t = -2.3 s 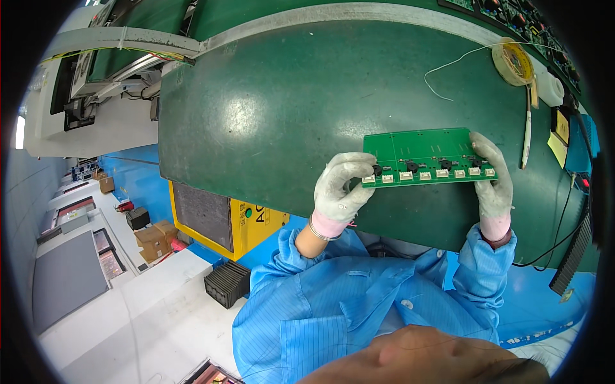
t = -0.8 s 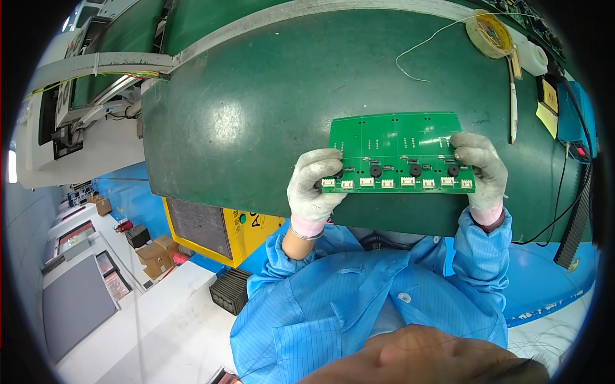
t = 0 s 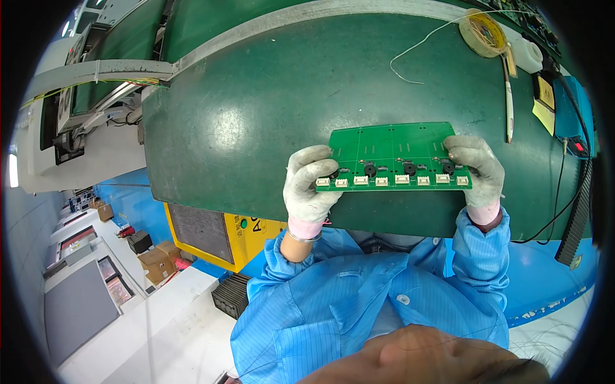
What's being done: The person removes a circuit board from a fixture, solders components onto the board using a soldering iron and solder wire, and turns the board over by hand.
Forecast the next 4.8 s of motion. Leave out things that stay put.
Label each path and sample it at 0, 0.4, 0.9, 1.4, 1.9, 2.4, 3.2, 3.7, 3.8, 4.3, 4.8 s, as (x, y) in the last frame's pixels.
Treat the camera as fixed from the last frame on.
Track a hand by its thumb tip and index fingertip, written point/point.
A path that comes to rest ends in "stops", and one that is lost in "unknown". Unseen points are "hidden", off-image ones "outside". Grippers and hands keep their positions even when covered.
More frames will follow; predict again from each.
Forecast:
green circuit board: (393, 156) (399, 163) (410, 158) (411, 159) (410, 163) (407, 163) (403, 150) stops
solder wire: (432, 33) (432, 33) (432, 33) (432, 33) (432, 33) (432, 33) (444, 29) (440, 66) (433, 63) (436, 78) (475, 99)
soldering iron: (554, 73) (554, 73) (554, 73) (554, 73) (554, 73) (554, 73) (554, 73) (554, 73) (554, 73) (575, 132) (492, 175)
left hand: (346, 185)/(333, 165) (350, 187)/(350, 156) (361, 173)/(363, 142) (354, 174)/(370, 144) (353, 177)/(364, 147) (345, 175)/(359, 140) (402, 80)/(403, 76) (388, 136)/(390, 129) (387, 134)/(389, 126) (399, 138)/(401, 130) (420, 140)/(423, 139)
right hand: (445, 173)/(450, 158) (452, 171)/(453, 157) (474, 149)/(464, 140) (482, 146)/(465, 138) (484, 152)/(464, 135) (478, 155)/(459, 143) (484, 141)/(490, 129) (565, 92)/(557, 90) (567, 92)/(558, 90) (568, 140)/(573, 129) (497, 182)/(498, 166)

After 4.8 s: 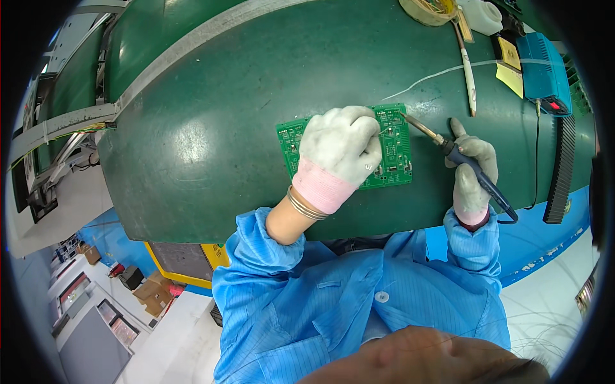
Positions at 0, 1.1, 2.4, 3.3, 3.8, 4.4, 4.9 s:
solder wire: (425, 78) (398, 64) (399, 57) (370, 63) (368, 59) (363, 58) (291, 67)
soldering iron: (458, 156) (451, 161) (455, 154) (423, 160) (430, 155) (424, 155) (434, 157)
left hand: (368, 136)/(371, 134) (368, 133)/(371, 132) (367, 128)/(370, 127) (338, 138)/(342, 135) (340, 133)/(342, 133) (341, 131)/(342, 129) (299, 146)/(299, 139)
right hand: (464, 166)/(463, 147) (451, 163)/(449, 148) (458, 156)/(456, 143) (417, 164)/(420, 149) (423, 160)/(423, 145) (414, 161)/(418, 146) (432, 166)/(429, 145)

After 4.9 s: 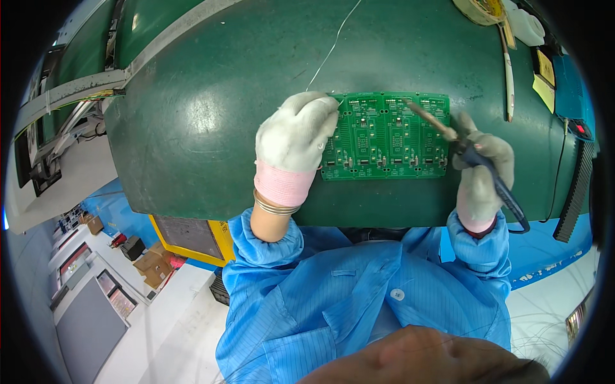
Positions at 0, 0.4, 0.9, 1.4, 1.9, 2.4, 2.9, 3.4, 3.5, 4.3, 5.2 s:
solder wire: (337, 36) (376, 45) (374, 40) (377, 43) (383, 44) (343, 36) (353, 36) (346, 46) (346, 46) (272, 41) outside
soldering iron: (473, 156) (430, 151) (426, 148) (431, 154) (427, 153) (427, 153) (394, 152) (390, 149) (390, 149) (464, 141) (482, 129)
left hand: (336, 123)/(336, 116) (347, 119)/(349, 112) (349, 116)/(350, 112) (346, 120)/(348, 114) (352, 119)/(353, 115) (333, 123)/(337, 118) (306, 130)/(309, 120) (310, 126)/(313, 119) (311, 125)/(314, 119) (281, 111)/(282, 83) (285, 137)/(288, 108)
right hand: (475, 166)/(473, 143) (423, 155)/(429, 137) (421, 155)/(426, 137) (429, 155)/(432, 143) (423, 157)/(428, 142) (426, 157)/(429, 141) (386, 158)/(393, 140) (381, 157)/(390, 138) (381, 156)/(390, 138) (460, 156)/(461, 130) (456, 158)/(484, 119)

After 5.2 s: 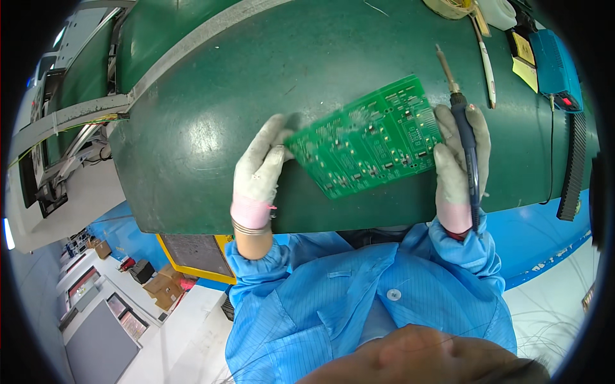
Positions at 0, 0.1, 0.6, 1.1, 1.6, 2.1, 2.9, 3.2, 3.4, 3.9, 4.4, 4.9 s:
green circuit board: (366, 139) (366, 138) (343, 162) (326, 111) (327, 111) hidden hidden (325, 114) (325, 114) (339, 126) (345, 130) (346, 133)
soldering iron: (462, 118) (455, 114) (452, 88) (382, 189) (370, 186) (380, 184) (399, 177) (399, 178) (411, 176) (454, 133) (559, 87) (423, 190)
left hand: (282, 149)/(283, 123) (285, 147)/(291, 120) (321, 137)/(334, 102) (307, 165)/(302, 127) (314, 168)/(303, 128) unknown
right hand: (441, 149)/(463, 109) (442, 143)/(463, 102) (423, 143)/(439, 78) (381, 208)/(380, 174) (376, 203)/(371, 174) (383, 204)/(376, 173) (402, 193)/(399, 165) (401, 192)/(399, 162) (410, 192)/(408, 160) (421, 144)/(455, 111) (552, 85)/(556, 72) (421, 198)/(425, 180)

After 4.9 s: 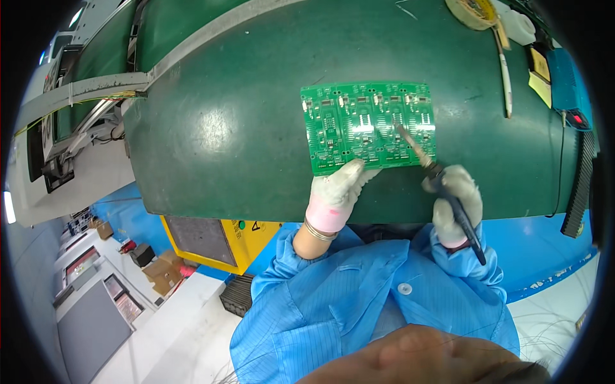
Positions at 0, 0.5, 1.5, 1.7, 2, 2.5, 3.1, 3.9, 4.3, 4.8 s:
soldering iron: (441, 187) (422, 190) (422, 194) (422, 194) (420, 198) (436, 191) (562, 95) (471, 191) stops
left hand: (357, 169)/(357, 147) (357, 168)/(357, 148) (356, 168)/(357, 152) (356, 169)/(356, 149) (355, 169)/(355, 150) (351, 170)/(352, 146) (348, 173)/(343, 133) stops
right hand: (439, 195)/(443, 177) (418, 203)/(422, 185) (414, 206)/(420, 187) (414, 206)/(420, 187) (412, 207)/(418, 189) (429, 202)/(434, 185) (557, 90)/(563, 80) (466, 196)/(468, 180) stops

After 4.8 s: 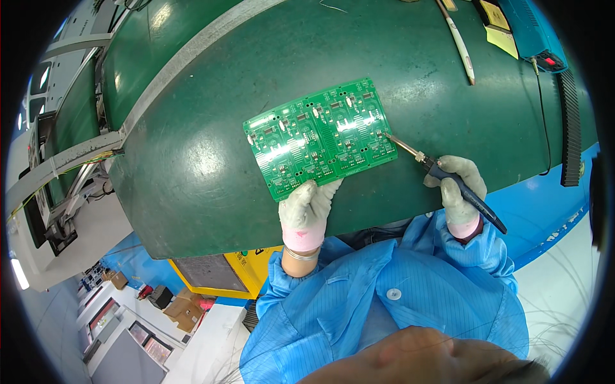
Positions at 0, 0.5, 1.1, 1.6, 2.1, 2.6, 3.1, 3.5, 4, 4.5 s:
green circuit board: (320, 137) (321, 137) (323, 137) (366, 176) (333, 97) (325, 84) (328, 92) (341, 112) (350, 121) (340, 121)
soldering iron: (444, 175) (462, 161) hidden outside stops
left hand: (314, 188)/(303, 152) (313, 190)/(301, 153) (312, 184)/(304, 152) (319, 166)/(336, 147) (222, 130)/(260, 103) (261, 132)/(266, 100) (257, 141)/(252, 100) (265, 158)/(262, 107) (272, 167)/(266, 116) (288, 157)/(280, 110)
right hand: (442, 180)/(442, 161) (462, 163)/(463, 139) unknown

